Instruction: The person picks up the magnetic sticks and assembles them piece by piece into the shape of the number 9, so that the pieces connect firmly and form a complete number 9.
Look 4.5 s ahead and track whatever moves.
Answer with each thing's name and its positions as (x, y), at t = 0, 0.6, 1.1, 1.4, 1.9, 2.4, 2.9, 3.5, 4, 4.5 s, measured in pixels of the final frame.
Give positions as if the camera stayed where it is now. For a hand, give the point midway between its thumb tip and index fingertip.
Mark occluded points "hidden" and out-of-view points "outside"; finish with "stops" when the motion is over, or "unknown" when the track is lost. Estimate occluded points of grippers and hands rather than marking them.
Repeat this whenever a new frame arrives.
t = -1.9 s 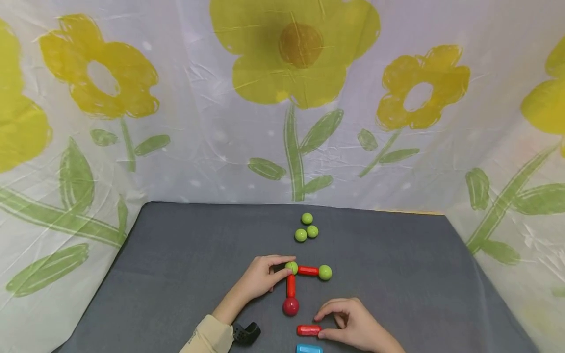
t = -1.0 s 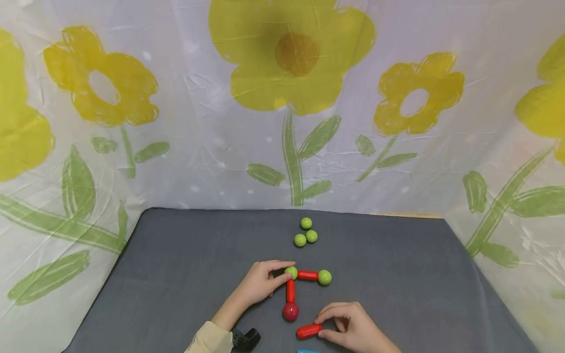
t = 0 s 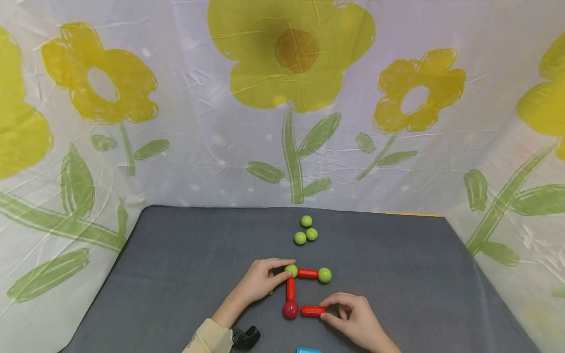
blue magnetic stick: (308, 350) (308, 350) (308, 350) (308, 350) (308, 350) (308, 350) (309, 351) (308, 347) (323, 316) (342, 281)
right hand: (312, 308) (308, 311) (305, 312) (306, 311) (307, 310) (310, 335) (309, 342) (308, 337) (325, 309) (342, 282)

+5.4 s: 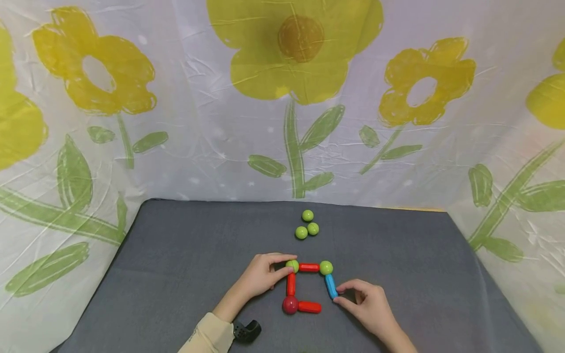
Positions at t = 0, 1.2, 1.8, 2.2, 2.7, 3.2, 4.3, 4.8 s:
green magnetic ball: (313, 228) (313, 228) (313, 228) (312, 229) (330, 246) (334, 302) (328, 306) (329, 306)
left hand: (289, 262) (289, 261) (289, 261) (289, 261) (288, 261) (288, 261) (304, 302) (302, 302)
right hand: (328, 293) (318, 246) (305, 229) (304, 228) (322, 245) (326, 301) (320, 303) (320, 303)

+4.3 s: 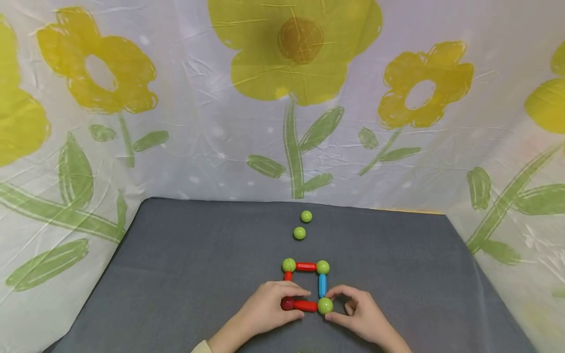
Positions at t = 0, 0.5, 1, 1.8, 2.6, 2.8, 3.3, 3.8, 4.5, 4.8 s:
red magnetic stick: (305, 306) (306, 305) (307, 306) (307, 305) (306, 303) (307, 303) (307, 302) (305, 299) (306, 289) (307, 288)
blue magnetic stick: (322, 285) (322, 285) (322, 285) (322, 285) (324, 285) (324, 284) (325, 284) (324, 282) (323, 271) (324, 270)
green magnetic ball: (325, 306) (326, 306) (326, 307) (325, 305) (325, 305) (325, 305) (325, 305) (324, 302) (324, 289) (325, 288)
left hand: (301, 302) (299, 302) (299, 302) (299, 302) (299, 300) (299, 300) (279, 273) (282, 274) (283, 268) (283, 267)
right hand: (317, 303) (318, 303) (321, 300) (315, 264) (316, 264) (317, 263) (322, 273) (319, 281) stops

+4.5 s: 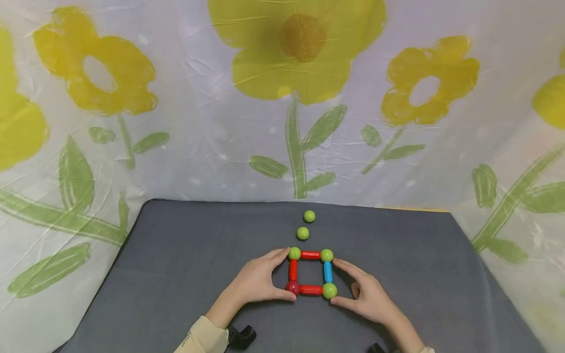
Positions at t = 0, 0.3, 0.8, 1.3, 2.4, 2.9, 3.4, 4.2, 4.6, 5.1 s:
yellow-green magnetic stick: hidden hidden hidden outside outside (315, 343) (347, 299) (333, 310) stops
right hand: (323, 277) (322, 278) (329, 275) (320, 318) (310, 351) (314, 338) (345, 302) (325, 316) stops

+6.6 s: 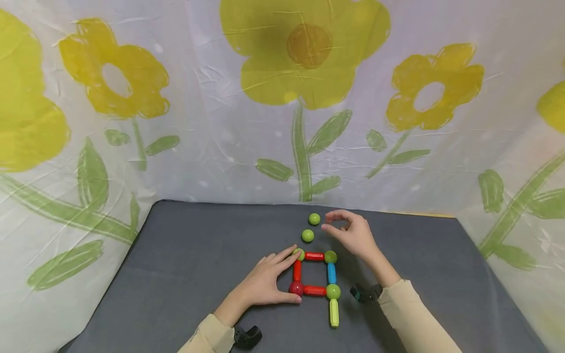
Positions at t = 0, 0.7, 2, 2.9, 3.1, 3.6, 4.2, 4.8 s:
green magnetic ball: (314, 219) (314, 219) (321, 242) (343, 333) (339, 336) stops
right hand: (315, 222) (304, 212) (311, 241) (335, 327) (332, 331) (332, 331) (324, 332) (326, 332)

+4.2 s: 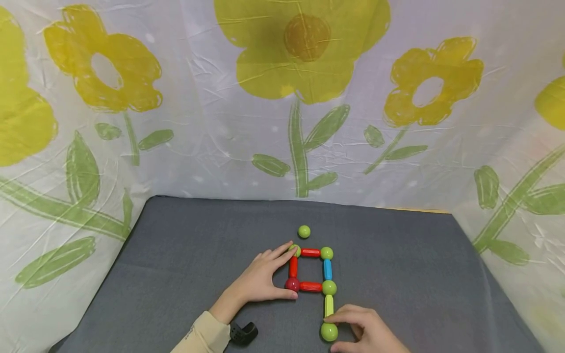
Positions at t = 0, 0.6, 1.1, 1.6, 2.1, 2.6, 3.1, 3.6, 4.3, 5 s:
right hand: (320, 328) (322, 328) (326, 322) (323, 279) (317, 264) stops

